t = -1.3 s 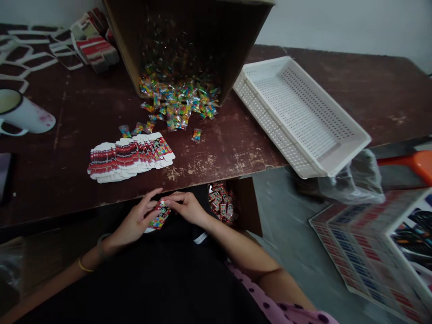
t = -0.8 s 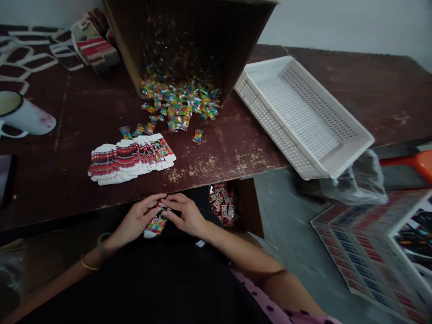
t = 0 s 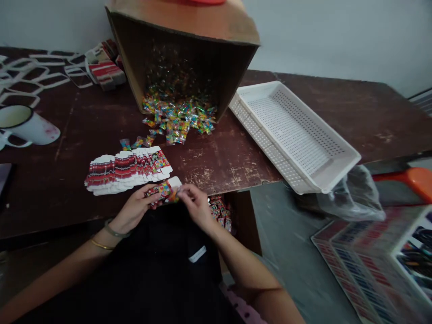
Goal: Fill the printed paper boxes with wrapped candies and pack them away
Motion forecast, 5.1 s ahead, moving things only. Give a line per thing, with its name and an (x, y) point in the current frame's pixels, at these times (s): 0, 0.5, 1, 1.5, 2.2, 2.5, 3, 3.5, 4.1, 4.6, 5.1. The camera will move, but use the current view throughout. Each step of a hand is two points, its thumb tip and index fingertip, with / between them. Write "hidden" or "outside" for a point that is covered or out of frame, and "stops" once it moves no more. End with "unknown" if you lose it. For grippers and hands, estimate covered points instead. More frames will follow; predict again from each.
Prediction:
printed paper candy box: (164, 192) (170, 200) (167, 200) (204, 206) hidden hidden hidden hidden hidden hidden hidden
printed paper candy box: (160, 162) (160, 162) (160, 162) (160, 162) (155, 184) (160, 201) (169, 206) (168, 238) (163, 245) (165, 250) (153, 221)
left hand: (163, 192)/(162, 187) (175, 202)/(178, 198) (170, 190)/(177, 194) (168, 189)/(173, 182) (159, 181)/(164, 179) (171, 200)/(171, 193) (171, 197)/(169, 187) (166, 232)/(170, 229) (162, 235)/(171, 227) (166, 242)/(175, 230) (150, 217)/(148, 213)
right hand: (181, 191)/(178, 189) (181, 193)/(174, 191) (175, 190)/(169, 188) (197, 194)/(191, 191) (168, 204)/(161, 198) (161, 193)/(163, 190) (176, 198)/(177, 189) (177, 227)/(172, 227) (164, 229)/(160, 228) (170, 243)/(161, 237) (206, 141)/(206, 132)

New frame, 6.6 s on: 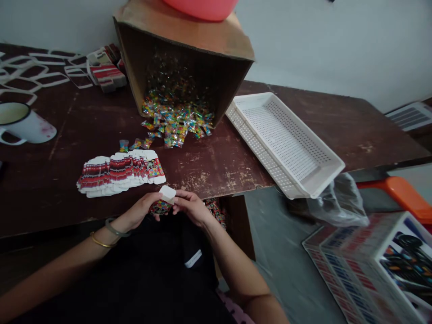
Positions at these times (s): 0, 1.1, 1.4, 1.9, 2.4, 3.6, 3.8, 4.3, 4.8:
printed paper candy box: (163, 203) (162, 205) (204, 209) hidden hidden hidden hidden hidden hidden
printed paper candy box: (155, 168) (155, 168) (155, 168) (160, 167) (152, 208) (170, 220) (168, 226) (157, 247) (157, 246)
left hand: (164, 194)/(172, 201) (170, 204)/(176, 198) (169, 194)/(174, 186) (145, 186)/(148, 174) (165, 203)/(164, 198) (167, 218)/(168, 204) (164, 222)/(168, 210) (159, 231)/(163, 215) (156, 240)/(163, 218)
right hand: (173, 201)/(169, 196) (169, 199)/(165, 194) (196, 196)/(192, 197) (167, 176)/(163, 175) (160, 196)/(158, 187) (184, 207)/(179, 209) (184, 213)/(178, 216) (159, 232)/(154, 232) (160, 248)/(151, 242)

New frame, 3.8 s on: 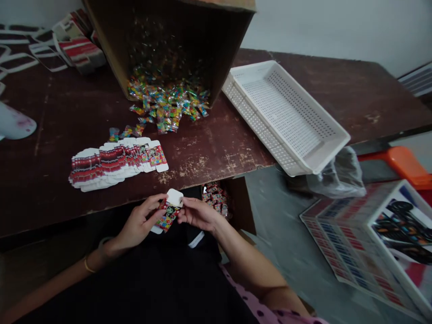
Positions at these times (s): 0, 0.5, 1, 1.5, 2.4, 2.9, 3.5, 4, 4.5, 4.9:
printed paper candy box: (169, 213) (160, 233) (160, 232) (155, 209) (168, 185) (162, 193) (157, 193) hidden hidden hidden
printed paper candy box: (157, 156) (157, 156) (157, 156) (157, 156) (157, 156) (157, 156) (157, 156) (157, 156) (152, 186) (154, 204)
left hand: (165, 210)/(167, 198) (160, 218)/(163, 203) (158, 227)/(164, 205) (150, 204)/(147, 202) (172, 197)/(175, 181) (161, 180)/(172, 188) (162, 189)/(169, 184) (160, 177)/(162, 182) (162, 186)/(162, 183) (170, 202)/(165, 202)
right hand: (183, 199)/(178, 202) (160, 220)/(155, 219) (163, 234)/(154, 229) (191, 125)/(191, 114) (178, 167)/(180, 168) (171, 184)/(167, 176) (163, 185)/(157, 179) (171, 175)/(166, 164) (156, 189)/(154, 179) (163, 195)/(167, 195)

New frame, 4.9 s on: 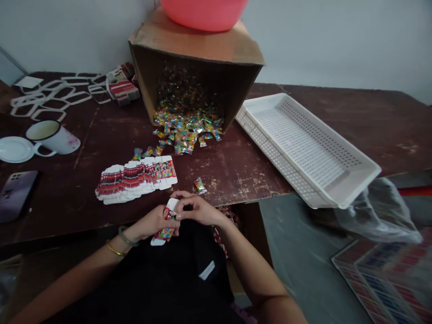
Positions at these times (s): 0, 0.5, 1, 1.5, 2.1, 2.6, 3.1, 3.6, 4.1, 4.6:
printed paper candy box: (166, 224) (176, 238) (160, 262) (154, 259) (168, 207) (170, 214) (170, 210) (164, 217) hidden hidden
printed paper candy box: (168, 170) (168, 170) (168, 170) (168, 170) (168, 170) (168, 170) (168, 170) (168, 170) (168, 170) (163, 199)
colorful wrapped candy: (200, 186) (200, 186) (200, 186) (200, 186) (184, 204) hidden hidden hidden hidden hidden
left hand: (181, 224)/(177, 223) (178, 236)/(176, 222) (164, 245)/(172, 231) (157, 256)/(168, 231) (169, 214)/(171, 206) (170, 202)/(179, 211) (170, 206)/(178, 204) (168, 212)/(177, 208) (160, 190)/(159, 180) (168, 201)/(169, 196)
right hand: (176, 216)/(179, 216) (184, 223)/(181, 225) (167, 243)/(161, 249) (168, 243)/(160, 231) (190, 200)/(191, 191) (183, 207)/(181, 200) (174, 208)/(169, 204) (172, 211)/(165, 202) (176, 189)/(171, 173) (166, 205)/(164, 196)

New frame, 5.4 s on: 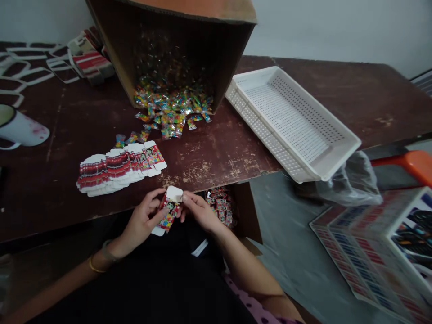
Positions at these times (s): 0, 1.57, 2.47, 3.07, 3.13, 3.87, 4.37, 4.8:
printed paper candy box: (168, 212) hidden (163, 192) (154, 195) (155, 197) (153, 196) (150, 198) (161, 200)
right hand: (178, 202)/(174, 196) (179, 138)/(177, 128) (174, 174)/(172, 174) (171, 189)/(164, 183) (170, 189)/(164, 182) (157, 187)/(154, 183) (160, 186)/(155, 183) (173, 194)/(167, 186)

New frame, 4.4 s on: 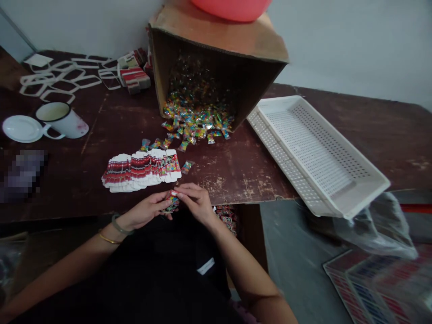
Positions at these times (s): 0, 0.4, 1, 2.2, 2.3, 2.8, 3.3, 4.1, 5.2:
printed paper candy box: (170, 203) (179, 207) hidden hidden hidden hidden hidden hidden hidden
printed paper candy box: (173, 164) (173, 164) (171, 164) (170, 218) (173, 212) (177, 240) (169, 251) (159, 247) (175, 211)
left hand: (174, 202)/(181, 196) (183, 204)/(190, 203) (165, 189)/(168, 189) (180, 220)/(179, 217) (181, 217)/(177, 218) (173, 238)/(175, 231) (166, 239)/(174, 225) (155, 242)/(166, 234) (177, 210)/(181, 207)
right hand: (180, 194)/(174, 189) (189, 203)/(184, 194) (177, 174)/(171, 169) (174, 211)/(175, 211) (179, 210)/(178, 210) (184, 230)/(182, 225) (169, 237)/(164, 237) (187, 186)/(187, 171) (182, 205)/(176, 202)

